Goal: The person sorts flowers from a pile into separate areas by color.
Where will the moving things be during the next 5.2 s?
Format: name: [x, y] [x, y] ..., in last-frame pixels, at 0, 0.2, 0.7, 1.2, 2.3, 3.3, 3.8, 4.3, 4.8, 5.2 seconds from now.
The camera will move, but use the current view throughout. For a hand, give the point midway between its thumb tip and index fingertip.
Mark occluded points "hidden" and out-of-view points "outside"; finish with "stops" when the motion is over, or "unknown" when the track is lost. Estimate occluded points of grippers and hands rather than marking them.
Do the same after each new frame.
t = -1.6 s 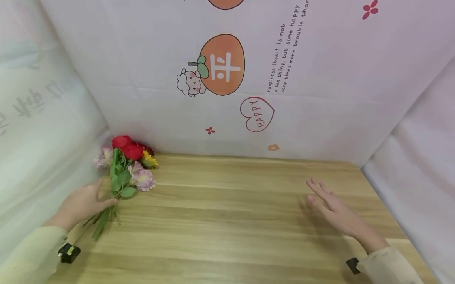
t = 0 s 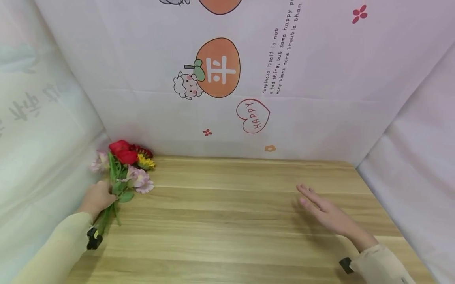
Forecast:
red rose: [128, 158] [129, 156] [114, 141] [125, 126] [224, 125] [231, 131] [245, 132] [288, 129] [320, 138] [334, 148]
left hand: [114, 197] [112, 196] [109, 184] [127, 172] [233, 175] [245, 179] [241, 179] [199, 183] [159, 186] [143, 198]
right hand: [304, 193] [304, 192] [304, 195] [303, 196] [249, 204] [243, 205] [254, 201] [299, 193] [333, 198] [352, 201]

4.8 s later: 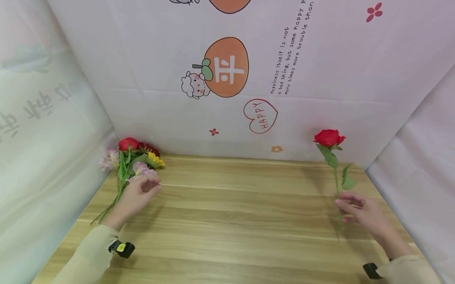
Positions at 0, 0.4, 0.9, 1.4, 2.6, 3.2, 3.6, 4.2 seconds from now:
red rose: [329, 140] [344, 150] [344, 161] [344, 166] [343, 167] [330, 163] [336, 164] [340, 164]
pale pink flower: [144, 171] [144, 171] [144, 171] [144, 171] [137, 179] [141, 181] [134, 162] [142, 160]
left hand: [165, 185] [150, 197] [139, 200] [122, 196] [120, 196] [121, 197] [124, 188] [135, 184]
right hand: [341, 200] [361, 204] [367, 208] [368, 212] [368, 214] [359, 210] [360, 205] [369, 204]

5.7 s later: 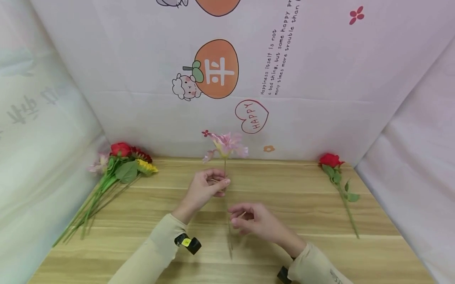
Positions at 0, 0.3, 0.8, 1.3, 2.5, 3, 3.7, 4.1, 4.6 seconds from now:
pale pink flower: [226, 147] [225, 146] [237, 146] [272, 145] [290, 162] stops
left hand: [233, 179] [234, 180] [231, 181] [202, 186] [132, 190] [121, 190] [114, 188] [115, 191] unknown
right hand: [235, 217] [235, 217] [247, 215] [280, 205] [307, 207] stops

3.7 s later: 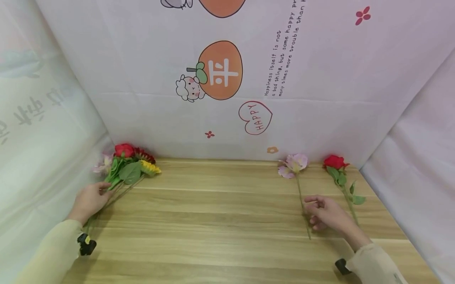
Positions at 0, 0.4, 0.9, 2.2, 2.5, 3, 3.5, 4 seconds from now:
white tulip: hidden hidden hidden [127, 162] [126, 159] [134, 156] [155, 151] [169, 156]
right hand: [309, 203] [308, 205] [308, 207] [305, 207] [305, 208] [299, 207] [287, 206] [261, 210]

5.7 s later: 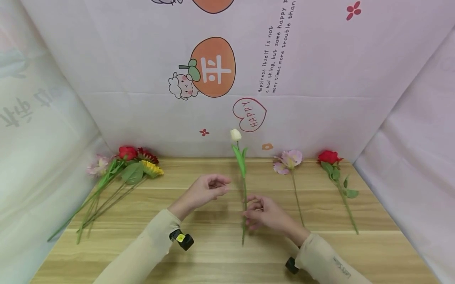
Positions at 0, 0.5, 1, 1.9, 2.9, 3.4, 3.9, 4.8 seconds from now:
white tulip: [241, 161] [251, 168] [247, 172] [248, 176] [240, 177] stops
left hand: [234, 187] [219, 190] [194, 192] [146, 188] [118, 194] [117, 199] unknown

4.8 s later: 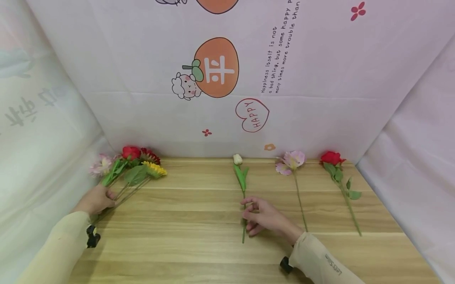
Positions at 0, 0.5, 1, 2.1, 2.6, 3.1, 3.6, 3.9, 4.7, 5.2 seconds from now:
dark red daisy: [150, 155] [149, 156] [149, 156] [147, 132] [170, 129] [188, 132] [199, 131] [203, 135] [208, 147] [204, 152]
left hand: [119, 203] [119, 202] [118, 203] [130, 188] [164, 189] [191, 193] [202, 193] [204, 191] [204, 188] [201, 191]
right hand: [246, 209] [246, 210] [244, 210] [240, 210] [226, 214] [206, 224] [197, 228] [199, 233] [202, 230] [198, 229]

